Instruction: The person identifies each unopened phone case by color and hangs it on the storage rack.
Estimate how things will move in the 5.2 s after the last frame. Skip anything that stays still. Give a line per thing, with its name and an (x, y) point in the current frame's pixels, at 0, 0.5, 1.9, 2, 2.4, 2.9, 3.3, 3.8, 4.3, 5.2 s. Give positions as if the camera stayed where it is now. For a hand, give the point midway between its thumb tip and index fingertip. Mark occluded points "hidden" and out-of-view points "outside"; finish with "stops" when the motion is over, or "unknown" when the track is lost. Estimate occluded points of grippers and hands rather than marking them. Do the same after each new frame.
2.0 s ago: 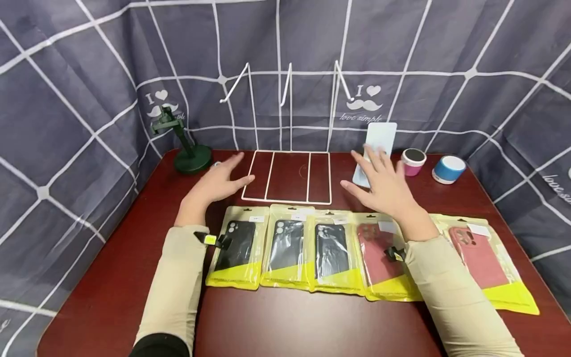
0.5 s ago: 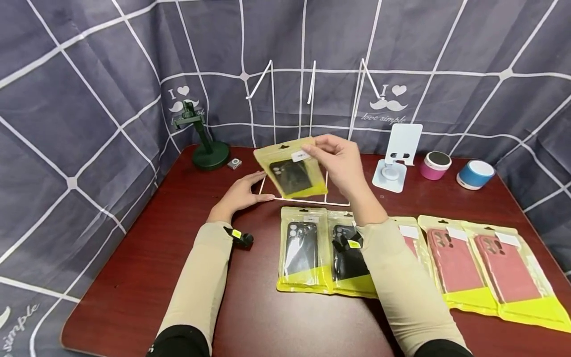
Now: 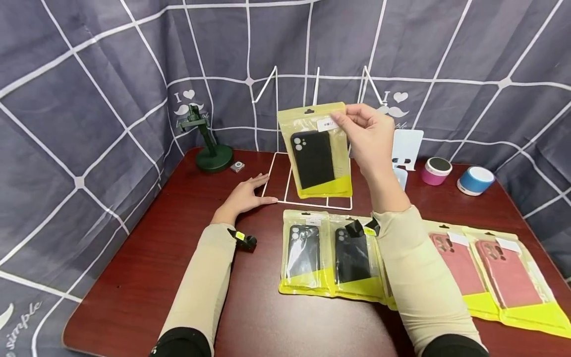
black phone case in yellow pouch: (315, 155) (318, 136) (319, 114) stops
black phone case in yellow pouch: (305, 251) (305, 251) (305, 251) (305, 251) (305, 251) (303, 251) (303, 243) (305, 226) (307, 204) (310, 155)
right hand: (337, 114) (338, 99) (343, 119) (337, 136) (317, 210) (325, 220) (323, 211) (326, 194) (333, 173) (336, 118)

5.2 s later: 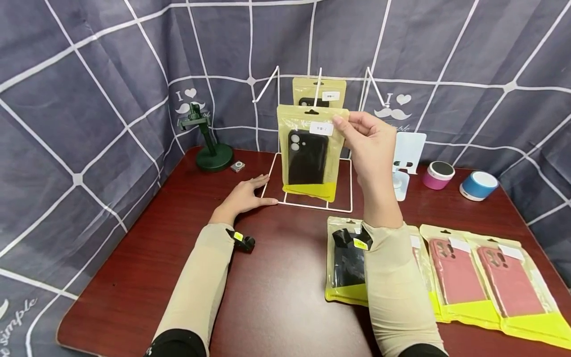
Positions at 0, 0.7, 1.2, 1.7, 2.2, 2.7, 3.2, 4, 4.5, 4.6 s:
black phone case in yellow pouch: (310, 156) (315, 150) (313, 140) (312, 126) (317, 124) stops
right hand: (338, 119) (338, 114) (341, 112) (339, 99) (342, 95) (354, 115) (359, 184) (368, 231) (370, 223) (371, 220)

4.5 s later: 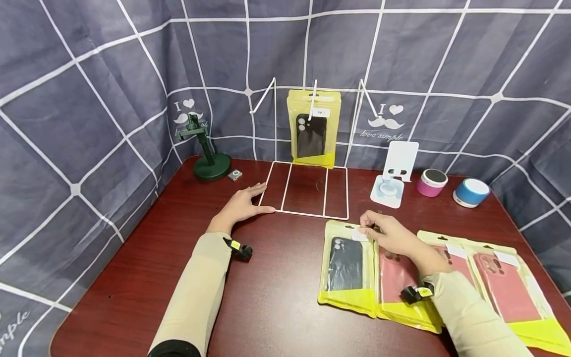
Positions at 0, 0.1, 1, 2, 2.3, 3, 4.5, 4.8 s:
black phone case in yellow pouch: (348, 266) (349, 262) (350, 240) (336, 196) (317, 182) (316, 159) (314, 142) (314, 141)
right hand: (366, 229) (366, 227) (369, 211) (356, 161) (338, 144) (333, 124) (325, 149) (324, 148)

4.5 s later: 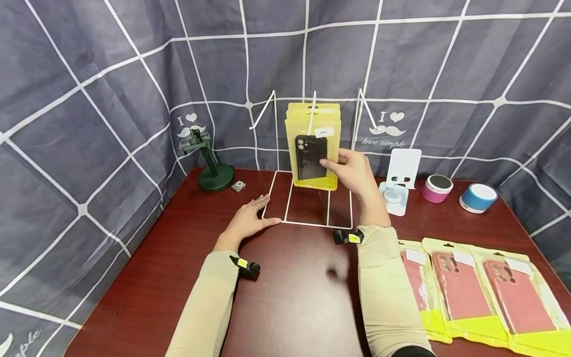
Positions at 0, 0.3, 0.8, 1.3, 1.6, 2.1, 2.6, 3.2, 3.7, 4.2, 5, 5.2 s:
pink phone case in yellow pouch: (415, 285) (415, 285) (415, 285) (415, 285) (415, 285) (415, 285) (415, 285) (407, 270) (401, 265) (399, 224) (385, 174) (380, 169)
right hand: (325, 159) (324, 158) (326, 159) (339, 155) (356, 163) (402, 214) (417, 249) (417, 228) (417, 225) (416, 179) (411, 127) (405, 125)

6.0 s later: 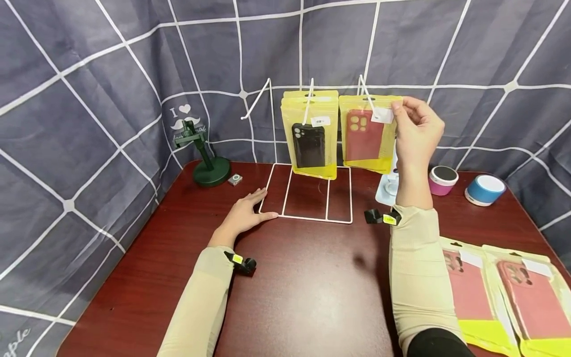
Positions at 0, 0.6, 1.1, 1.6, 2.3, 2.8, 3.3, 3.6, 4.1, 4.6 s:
pink phone case in yellow pouch: (467, 289) (467, 289) (467, 289) (467, 289) (467, 289) (469, 291) (431, 279) (430, 280) (430, 283) (429, 284)
right hand: (399, 100) (401, 104) (408, 105) (419, 120) (440, 199) (471, 260) (440, 248) (439, 251) stops

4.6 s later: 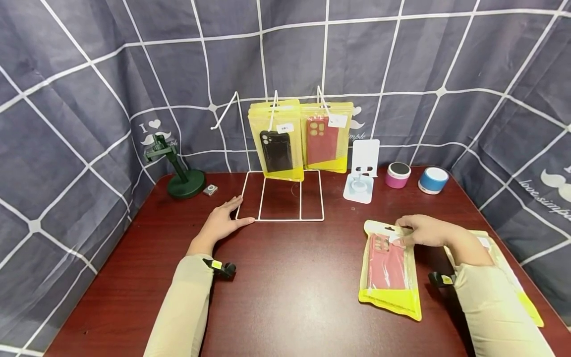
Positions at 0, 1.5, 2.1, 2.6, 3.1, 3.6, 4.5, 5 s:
pink phone case in yellow pouch: (389, 266) (342, 175) (330, 159) (327, 145) stops
right hand: (398, 240) (362, 144) (346, 128) (342, 119) (343, 122) (358, 143) unknown

